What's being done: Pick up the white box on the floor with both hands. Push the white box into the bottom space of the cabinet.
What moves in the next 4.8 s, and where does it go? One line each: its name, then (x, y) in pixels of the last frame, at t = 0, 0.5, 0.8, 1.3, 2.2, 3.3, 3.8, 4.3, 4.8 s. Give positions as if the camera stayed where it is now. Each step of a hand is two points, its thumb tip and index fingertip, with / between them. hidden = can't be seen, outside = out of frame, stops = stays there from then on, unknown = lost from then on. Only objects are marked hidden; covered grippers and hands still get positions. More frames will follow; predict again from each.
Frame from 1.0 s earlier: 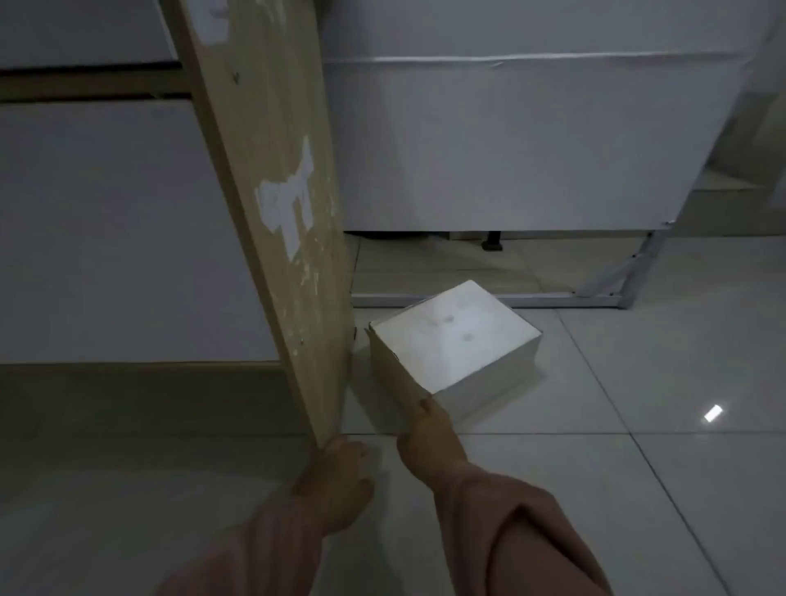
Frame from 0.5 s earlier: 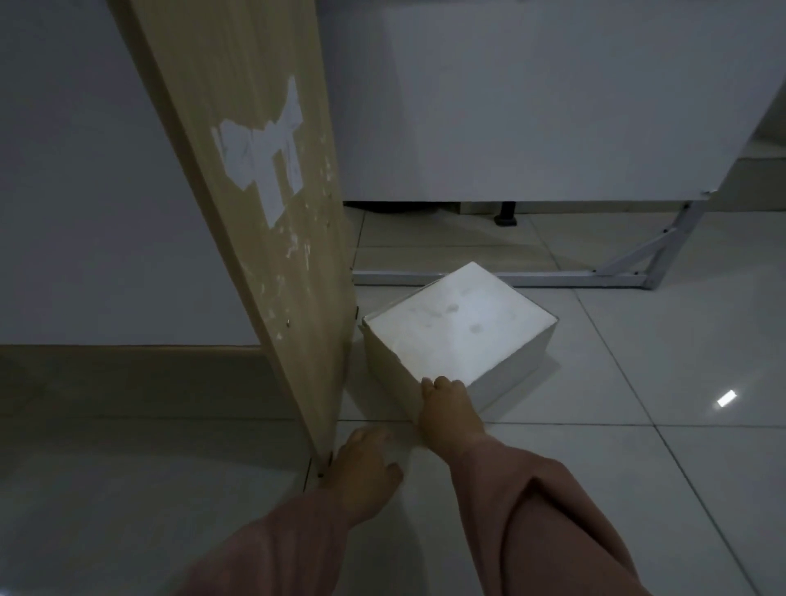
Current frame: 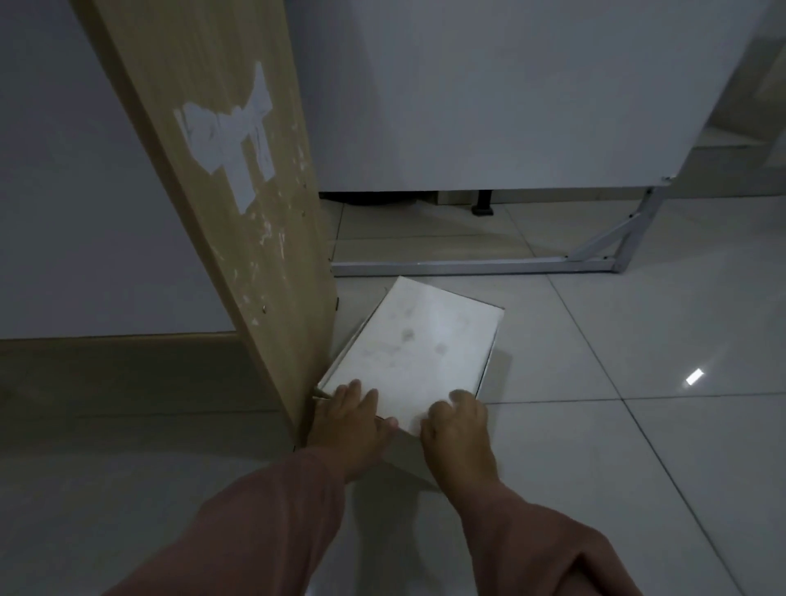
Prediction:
white cardboard box: (414, 362) (408, 373) (406, 374) (396, 417) (389, 474) (374, 511) outside outside outside
left hand: (392, 414)/(374, 386) (372, 412)/(367, 393) (345, 425)/(348, 410) (330, 485)/(326, 457) (314, 501)/(336, 515) (284, 535)/(316, 542) outside outside outside
right hand: (431, 419)/(434, 415) (478, 433)/(472, 386) (471, 424)/(466, 414) (474, 470)/(468, 453) (494, 575)/(466, 502) (494, 566)/(477, 532) outside outside outside

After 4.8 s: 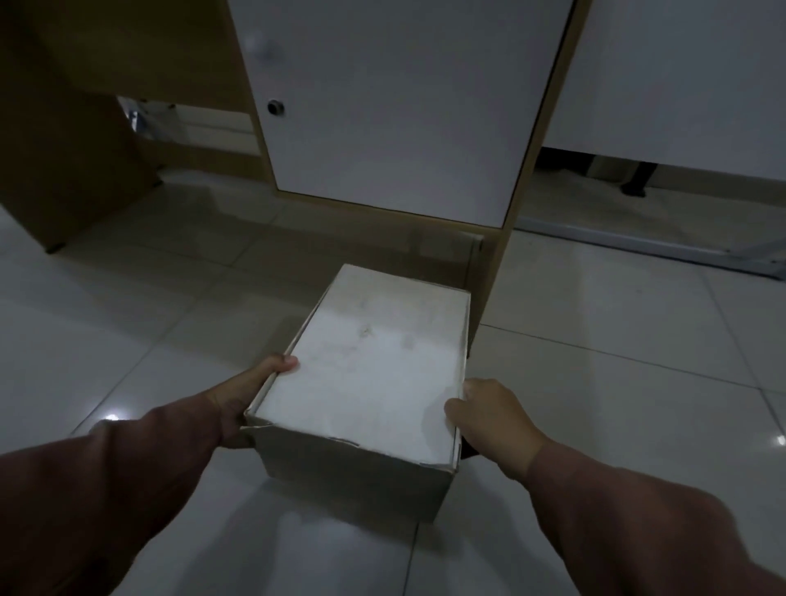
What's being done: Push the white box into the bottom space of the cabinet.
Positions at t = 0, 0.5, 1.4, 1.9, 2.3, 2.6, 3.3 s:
white cardboard box: (372, 372) (385, 361) (390, 350) (407, 314) (409, 309) (422, 280) (428, 263)
left hand: (296, 364)/(313, 396) (333, 353)/(340, 377) (350, 495)/(354, 418) (370, 407)/(387, 342) (374, 414)/(377, 350) (386, 373)/(390, 316) (406, 340)/(405, 291)
right hand: (455, 406)/(457, 420) (458, 395)/(453, 404) (398, 472)/(380, 408) (410, 409)/(396, 352) (419, 404)/(419, 356) (427, 370)/(429, 323) (432, 338)/(441, 298)

